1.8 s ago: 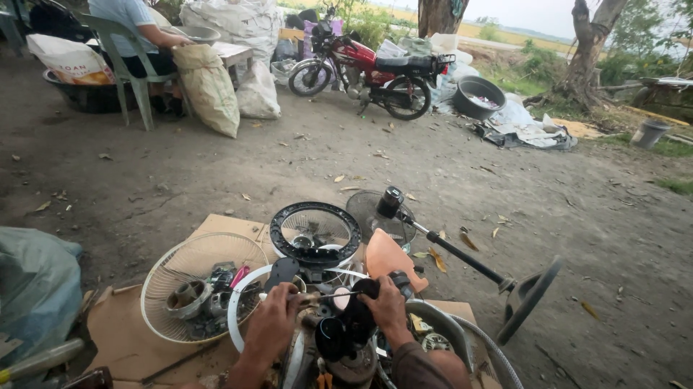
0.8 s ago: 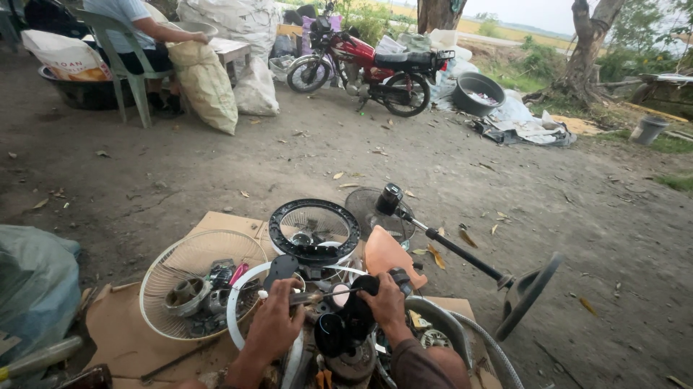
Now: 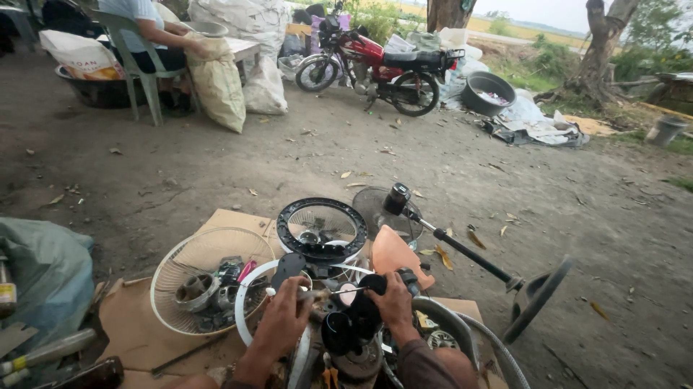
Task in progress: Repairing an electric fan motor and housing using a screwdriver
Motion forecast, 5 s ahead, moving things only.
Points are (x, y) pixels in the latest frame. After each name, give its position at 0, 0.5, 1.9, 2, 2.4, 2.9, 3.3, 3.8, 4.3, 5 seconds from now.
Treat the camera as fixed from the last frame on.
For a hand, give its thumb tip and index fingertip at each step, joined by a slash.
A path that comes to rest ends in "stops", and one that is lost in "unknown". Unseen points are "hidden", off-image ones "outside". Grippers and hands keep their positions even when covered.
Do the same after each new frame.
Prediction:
left hand: (311, 302)/(307, 284) (308, 307)/(305, 284) (307, 300)/(300, 299) (303, 294)/(298, 299) (306, 306)/(297, 309) (308, 311)/(293, 316) (313, 321)/(299, 307) (311, 312)/(300, 314) (311, 309)/(298, 318) (319, 315)/(310, 313)

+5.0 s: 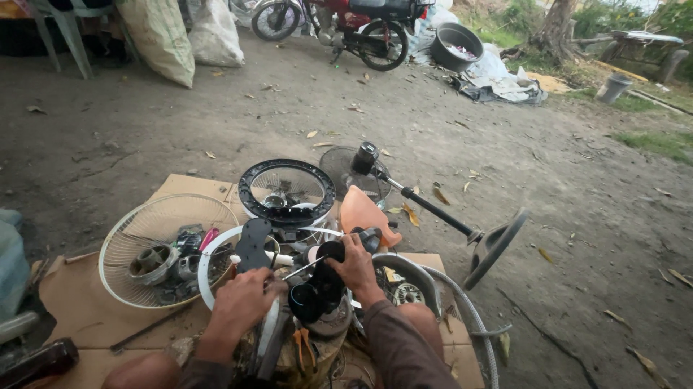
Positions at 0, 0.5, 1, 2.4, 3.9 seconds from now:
left hand: (282, 285)/(273, 283) (278, 284)/(264, 292) (277, 281)/(266, 292) (275, 296)/(266, 285) (278, 298)/(268, 283)

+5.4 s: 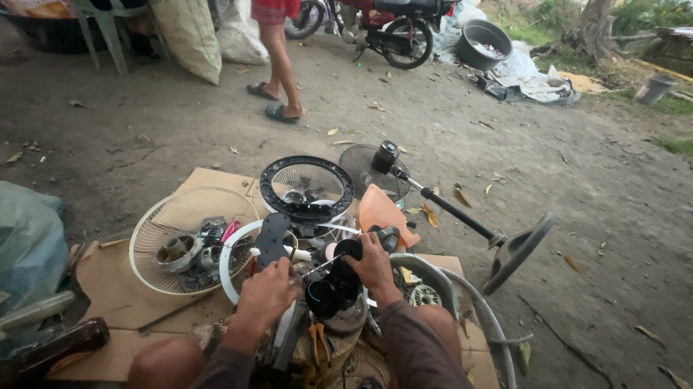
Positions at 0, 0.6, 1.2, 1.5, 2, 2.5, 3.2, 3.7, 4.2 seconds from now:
screwdriver: (309, 273) (308, 274) (309, 273) (308, 273) (305, 272) (305, 243) (321, 244) (322, 245) (318, 251)
left hand: (297, 286)/(286, 274) (296, 281)/(284, 286) (297, 276)/(283, 289) (297, 281)/(282, 287) (291, 273)/(280, 287) (301, 264)/(298, 259) (323, 265)/(320, 261) (319, 265)/(314, 270) (318, 267)/(312, 267)
right hand: (346, 258)/(358, 240) (345, 259)/(358, 241) (346, 259)/(356, 240) (345, 259)/(356, 241) (344, 259)/(356, 241) (343, 254)/(356, 244) (329, 258)/(338, 253) (326, 260)/(336, 252) (325, 269)/(336, 252)

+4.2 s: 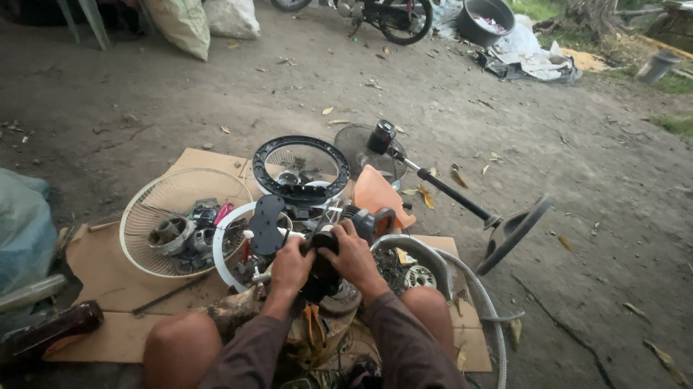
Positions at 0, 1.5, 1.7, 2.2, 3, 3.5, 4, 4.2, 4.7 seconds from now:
screwdriver: (314, 233) (326, 245) (318, 243) (285, 240) hidden hidden hidden hidden hidden
black plastic motor housing: (322, 263) (331, 253) (331, 253) (325, 259) (326, 248) (328, 248) (345, 239) (353, 223) (355, 234)
left hand: (314, 249)/(308, 249) (337, 263)/(324, 253) (327, 257)/(321, 240) (293, 245)/(286, 249) (337, 276)/(315, 224) (332, 272)/(311, 232) (312, 258)/(281, 231) (322, 263)/(290, 231) (316, 267)/(291, 229)
right hand: (321, 252)/(332, 235) (338, 239)/(343, 234) (339, 238)/(343, 231) (338, 244)/(349, 228) (335, 242)/(330, 234) (336, 253)/(335, 221) (368, 239)/(368, 221) (370, 229)/(377, 212) (361, 237)/(374, 225)

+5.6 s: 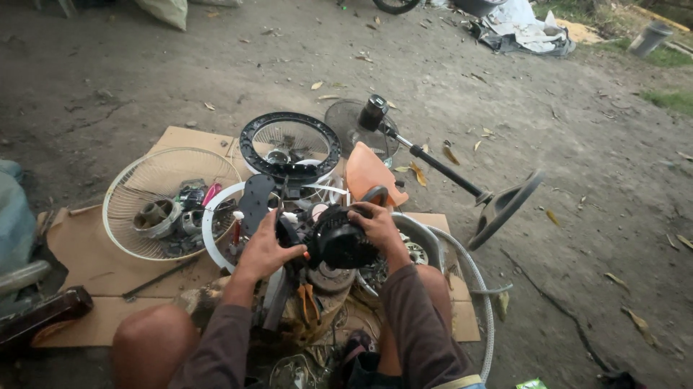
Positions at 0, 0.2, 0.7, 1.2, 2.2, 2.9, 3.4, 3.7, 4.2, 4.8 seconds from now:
black plastic motor housing: (340, 238) (336, 232) (340, 231) (344, 245) (307, 273) (318, 266) (330, 250) (326, 245) stops
left hand: (308, 251)/(280, 211) (306, 253)/(283, 210) (311, 253)/(283, 211) (309, 259)/(287, 223) (302, 244)/(293, 239) (310, 250)/(297, 240) (303, 237)/(299, 235) (289, 251)/(283, 233) (274, 273)/(273, 268) (274, 277)/(271, 270)
right hand: (347, 216)/(350, 208) (342, 215)/(345, 203) (349, 211)/(352, 202) (348, 225)/(348, 217) (291, 244)/(297, 231) (312, 240)/(309, 246) (328, 230)/(343, 238) (336, 222)/(348, 228) stops

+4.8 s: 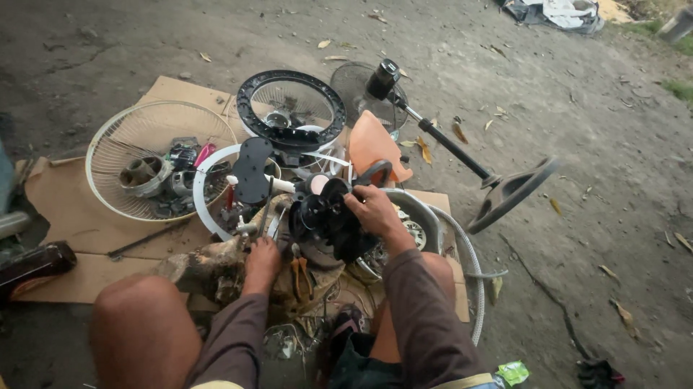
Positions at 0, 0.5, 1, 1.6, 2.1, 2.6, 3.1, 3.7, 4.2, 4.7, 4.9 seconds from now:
orange-handled pliers: (300, 270) (296, 263) (282, 245) (257, 213) (290, 212) (293, 215) (296, 219) (296, 229) (270, 233) hidden hidden
left hand: (270, 249)/(267, 241) (302, 270)/(294, 255) (295, 258)/(275, 253) (260, 235)/(248, 229) (281, 223)/(281, 221) (280, 226)/(277, 227) (281, 223)/(276, 226) (278, 233)/(276, 233) (269, 250)/(252, 237) (279, 255)/(268, 245) (290, 260)/(276, 245)

